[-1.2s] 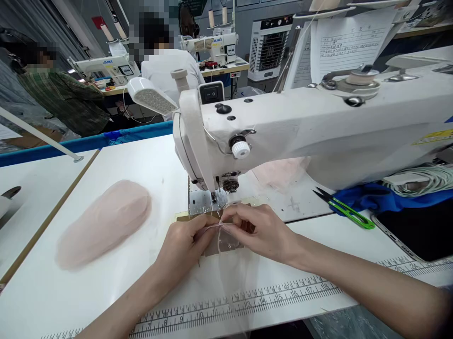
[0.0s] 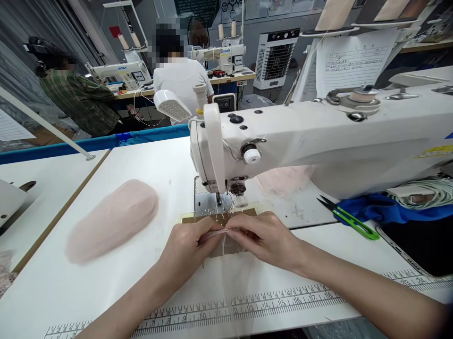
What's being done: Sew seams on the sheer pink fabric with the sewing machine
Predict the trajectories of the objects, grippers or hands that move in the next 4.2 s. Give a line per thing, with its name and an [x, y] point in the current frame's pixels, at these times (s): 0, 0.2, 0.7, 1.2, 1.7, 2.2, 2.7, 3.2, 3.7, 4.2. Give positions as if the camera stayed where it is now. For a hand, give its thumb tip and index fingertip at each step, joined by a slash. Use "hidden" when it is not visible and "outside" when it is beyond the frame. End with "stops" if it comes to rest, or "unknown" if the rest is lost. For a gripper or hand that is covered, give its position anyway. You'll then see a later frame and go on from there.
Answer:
sheer pink fabric piece: [225, 246] [226, 251] [220, 253] [221, 233] [222, 233] [226, 234] [225, 232] [225, 234] [227, 233] [223, 218]
left hand: [220, 231]/[221, 236] [222, 233]/[230, 222] [215, 239]/[205, 256] [212, 235]/[221, 226] [218, 227]/[224, 214] [220, 223]/[224, 210] [221, 223]/[224, 209] [220, 221]/[224, 207] [206, 270]/[220, 263] [225, 230]/[216, 228]
right hand: [233, 230]/[228, 231] [237, 234]/[229, 236] [221, 235]/[222, 241] [224, 210]/[222, 216] [227, 218]/[224, 208] [229, 213]/[229, 211] [229, 213]/[234, 215] [229, 210]/[235, 212] [246, 241]/[249, 248] [239, 213]/[232, 217]

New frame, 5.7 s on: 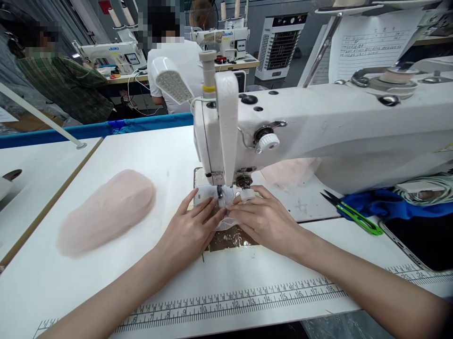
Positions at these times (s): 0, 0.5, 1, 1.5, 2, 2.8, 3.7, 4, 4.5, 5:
sheer pink fabric piece: [225, 215] [223, 211] [224, 214] [221, 210] [225, 216] [223, 209] [221, 204] [221, 202] [220, 203] [219, 223]
left hand: [215, 221]/[227, 210] [212, 215]/[224, 206] [215, 222]/[225, 208] [218, 212]/[228, 212] [219, 231]/[229, 217] [212, 217]/[226, 208] [210, 210]/[221, 202] [212, 207]/[221, 199] [222, 226]/[214, 199] [209, 211]/[215, 203]
right hand: [237, 212]/[231, 219] [235, 208]/[228, 213] [233, 212]/[230, 216] [231, 210]/[229, 212] [238, 216]/[232, 224] [236, 207]/[227, 211] [237, 202]/[226, 206] [237, 199]/[227, 203] [243, 199]/[228, 202] [237, 210]/[222, 212]

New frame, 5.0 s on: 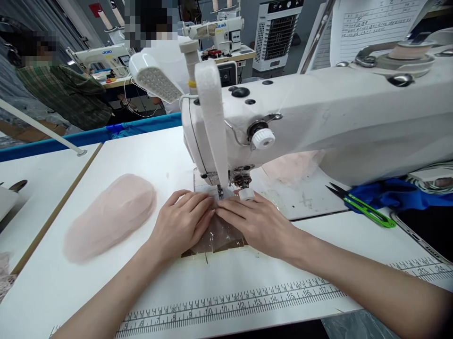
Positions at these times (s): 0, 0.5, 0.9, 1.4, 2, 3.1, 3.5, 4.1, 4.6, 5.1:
sheer pink fabric piece: [221, 224] [225, 226] [227, 222] [228, 224] [227, 221] [227, 220] [226, 218] [227, 214] [225, 211] [223, 205]
left hand: [210, 212]/[215, 204] [216, 214]/[223, 202] [224, 223]/[225, 202] [226, 223]/[224, 201] [229, 246]/[229, 216] [219, 224]/[228, 211] [219, 225]/[226, 210] [219, 221]/[225, 206] [217, 224]/[224, 211] [219, 225]/[225, 213]
right hand: [238, 209]/[224, 212] [243, 211]/[232, 213] [237, 206]/[231, 204] [233, 207]/[229, 201] [236, 212]/[230, 214] [239, 219]/[231, 225] [238, 221]/[230, 227] [238, 215]/[229, 220] stops

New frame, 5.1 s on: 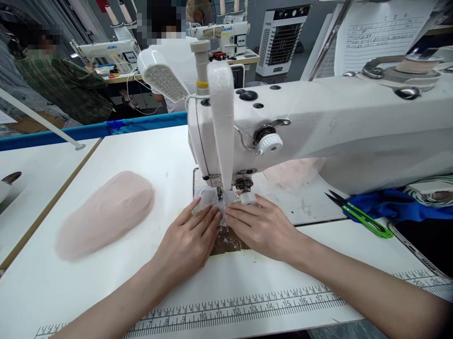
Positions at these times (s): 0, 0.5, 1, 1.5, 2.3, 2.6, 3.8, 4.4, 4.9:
sheer pink fabric piece: [222, 207] [221, 204] [220, 202] [217, 199] [218, 198] [202, 231] [219, 233] [214, 244] [213, 240]
left hand: [217, 228]/[224, 216] [217, 224]/[221, 209] [216, 223]/[219, 209] [216, 216]/[218, 199] [211, 214]/[208, 201] [232, 265]/[251, 259] [211, 232]/[217, 224] [221, 228]/[201, 242] [223, 230]/[215, 225]
right hand: [235, 218]/[226, 220] [239, 214]/[224, 212] [241, 213]/[225, 212] [240, 207]/[224, 202] [251, 200]/[232, 198] [246, 204]/[234, 206] [231, 229]/[233, 223] [226, 244]/[228, 235] [226, 229]/[229, 228]

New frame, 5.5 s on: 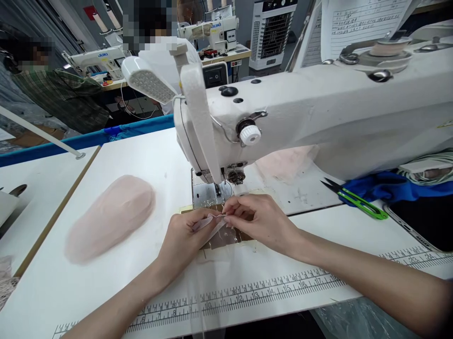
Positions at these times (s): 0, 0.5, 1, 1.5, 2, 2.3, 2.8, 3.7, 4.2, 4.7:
sheer pink fabric piece: [214, 232] [213, 232] [214, 236] [215, 248] [217, 223] [221, 223] [223, 226] [221, 223] stops
left hand: [220, 218]/[223, 219] [216, 219]/[215, 221] [218, 224]/[215, 222] [221, 235]/[225, 233] [218, 221]/[212, 198] [221, 227]/[227, 213] [219, 217]/[226, 205] [216, 210]/[224, 199] stops
right hand: [226, 217]/[223, 216] [226, 222]/[220, 218] [229, 218]/[223, 223] [239, 247]/[229, 253] [229, 206]/[225, 211] [228, 201]/[228, 207] [229, 208]/[229, 205] [228, 205]/[227, 199] stops

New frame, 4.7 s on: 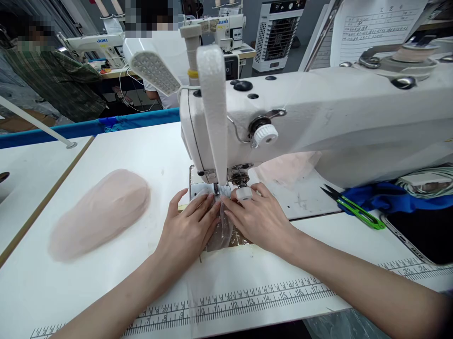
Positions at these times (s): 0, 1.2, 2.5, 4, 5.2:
sheer pink fabric piece: [221, 222] [214, 211] [218, 212] [217, 206] [208, 201]
left hand: [216, 213]/[224, 202] [194, 216]/[204, 224] [215, 231]/[228, 218] [211, 225]/[223, 211] [211, 213]/[222, 200]
right hand: [228, 207]/[226, 202] [230, 215]/[226, 221] [235, 215]/[228, 222] [231, 211]/[221, 209] [227, 204]/[223, 201]

